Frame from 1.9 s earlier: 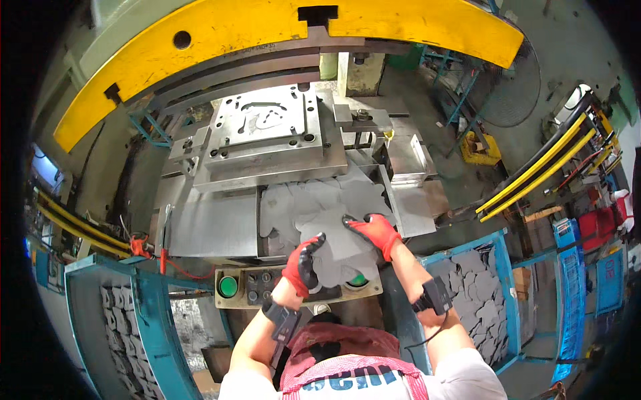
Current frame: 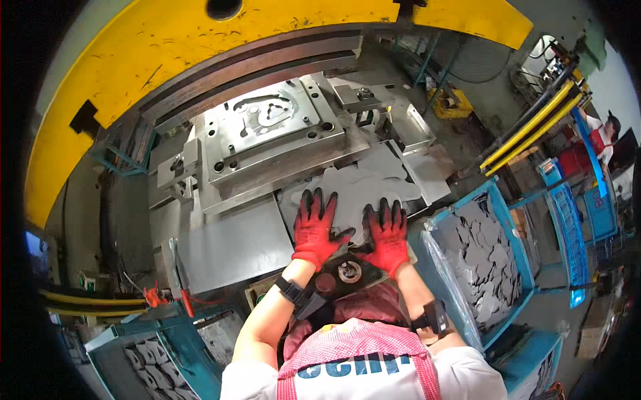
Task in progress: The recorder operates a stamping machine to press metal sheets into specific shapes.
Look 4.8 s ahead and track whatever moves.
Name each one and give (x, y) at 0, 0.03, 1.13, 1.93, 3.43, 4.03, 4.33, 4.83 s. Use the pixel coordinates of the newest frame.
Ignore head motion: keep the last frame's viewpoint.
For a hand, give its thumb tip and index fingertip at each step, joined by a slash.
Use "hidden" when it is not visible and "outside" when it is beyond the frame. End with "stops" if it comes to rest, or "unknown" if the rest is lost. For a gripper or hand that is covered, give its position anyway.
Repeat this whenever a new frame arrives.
gray lobed metal blank: hidden hidden (337, 210) (308, 212) (261, 115) stops
left hand: (350, 235)/(334, 196) (350, 236)/(336, 195) (312, 242)/(307, 219) (305, 227)/(305, 221) (248, 316)/(241, 315) (267, 303)/(246, 301) stops
right hand: (364, 240)/(386, 199) (365, 242)/(382, 201) (369, 225)/(365, 195) (339, 248)/(337, 230) (324, 118)/(326, 102) (406, 255)/(407, 244) (393, 247)/(400, 235) (391, 249)/(407, 234)

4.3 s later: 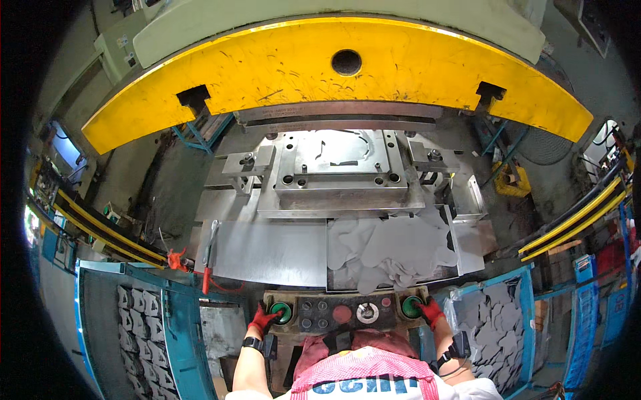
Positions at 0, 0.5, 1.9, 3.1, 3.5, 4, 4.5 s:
red-handled metal pickup tool: (209, 255) (209, 255) (209, 255) (209, 255) (209, 255) (214, 249) (206, 235)
left hand: (280, 313)/(264, 300) (281, 313)/(264, 299) (287, 317)/(265, 302) (283, 312)/(264, 296) (267, 309)/(251, 304) (221, 265)/(203, 261) (227, 255)/(232, 247)
right hand: (415, 304)/(426, 295) (413, 305)/(433, 296) (421, 307)/(434, 295) (413, 307)/(432, 295) (419, 299)/(424, 293) (436, 292)/(436, 287) (449, 300)/(448, 299)

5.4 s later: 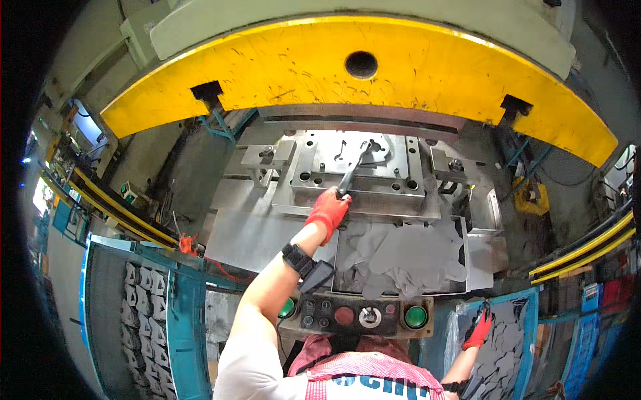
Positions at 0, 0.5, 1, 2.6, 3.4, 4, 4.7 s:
gray lobed metal blank: (363, 152) (364, 150) (367, 150) (269, 250) stops
red-handled metal pickup tool: (350, 178) (342, 177) (347, 175) (243, 270) stops
orange air blow gun: (186, 243) (186, 243) (186, 243) (186, 243) (168, 250) (240, 229) (309, 167)
left hand: (347, 195)/(338, 195) (347, 195)/(351, 196) (351, 189)/(347, 191) (246, 286)/(242, 280) (168, 249)/(163, 245) (250, 239)/(249, 218) (319, 182)/(319, 161)
right hand: (483, 310)/(485, 305) (474, 303)/(474, 298) (477, 309)/(476, 304) (481, 303)/(480, 298) (456, 289)/(456, 286) (472, 304)/(470, 302) (472, 310)/(469, 305)

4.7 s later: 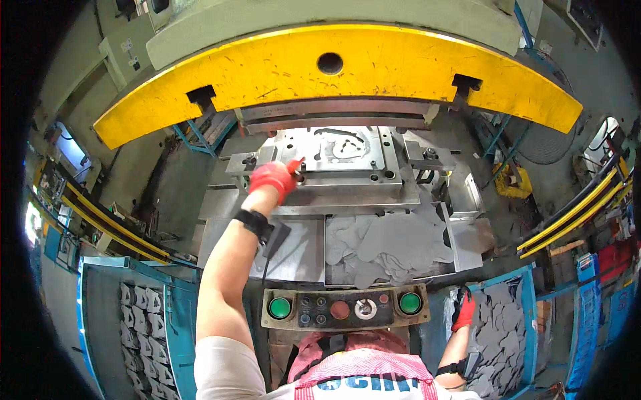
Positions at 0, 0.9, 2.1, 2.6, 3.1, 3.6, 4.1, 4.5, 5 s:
red-handled metal pickup tool: (237, 277) (237, 277) (237, 277) (237, 277) (237, 277) (237, 277) (244, 273) (240, 261) (213, 276)
orange air blow gun: (293, 167) (337, 159) (301, 169) (240, 190) (157, 268) (176, 255) stops
left hand: (304, 181)/(302, 162) (335, 175)/(328, 168) (292, 190)/(279, 170) (239, 204)/(225, 194) (166, 268)/(157, 261) (188, 261)/(180, 260) (248, 288)/(249, 292) (253, 279)/(246, 276) (237, 289)/(235, 285)
right hand: (467, 293)/(464, 289) (468, 290)/(464, 288) (472, 283)/(471, 279) (469, 290)/(465, 288) (478, 284)/(473, 282) (479, 289)/(475, 285) (476, 279)/(473, 275) (481, 285)/(477, 281) (289, 269)/(281, 249)

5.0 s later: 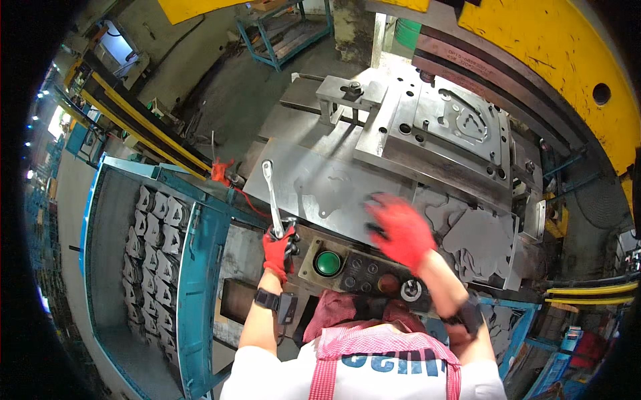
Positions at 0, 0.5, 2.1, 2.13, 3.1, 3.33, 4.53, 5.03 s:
gray lobed metal blank: hidden hidden (471, 243) (472, 241) (476, 125) (471, 122) stops
red-handled metal pickup tool: (274, 210) (254, 250) (441, 226) (440, 225) (287, 254) (298, 249) (304, 241) (303, 240)
left hand: (293, 228)/(290, 222) (274, 267)/(271, 261) (441, 254)/(436, 251) (437, 256)/(433, 253) (303, 266)/(296, 265) (312, 258)/(305, 258) (315, 251)/(301, 246) (321, 256)/(304, 249)
right hand: (375, 232)/(374, 206) (322, 202)/(331, 177) (482, 245)/(501, 225) (484, 245)/(500, 225) (489, 130)/(499, 122) (524, 211)/(536, 196) (471, 306)/(469, 302) (442, 300)/(452, 297)

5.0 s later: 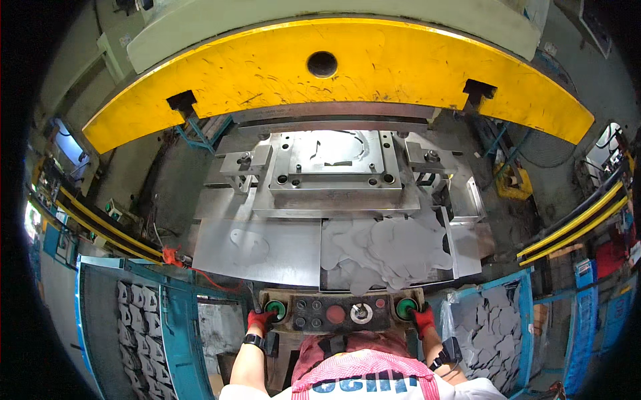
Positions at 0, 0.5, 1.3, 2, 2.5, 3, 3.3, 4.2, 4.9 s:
gray lobed metal blank: (338, 149) (338, 149) (338, 149) (339, 153) (246, 210) (250, 246) stops
gray lobed metal blank: hidden hidden (399, 242) (431, 237) (424, 245) (416, 218) (353, 151) (342, 152) hidden
red-handled metal pickup tool: (254, 301) (257, 297) (231, 299) (326, 171) (224, 248) (244, 276) (224, 274) (261, 299) (256, 299)
left hand: (275, 310)/(262, 310) (278, 309)/(261, 305) (250, 308)/(251, 313) (334, 183)/(329, 191) (237, 268)/(237, 268) (247, 289)/(250, 296) (237, 294)/(244, 293) (274, 310)/(258, 308) (272, 311)/(260, 309)
right hand: (410, 310)/(422, 302) (410, 309)/(422, 301) (433, 253)/(450, 231) (448, 233)/(449, 225) (444, 247)/(444, 242) (446, 223)/(442, 211) (371, 137)/(378, 137) (420, 312)/(422, 308) (410, 309)/(419, 302)

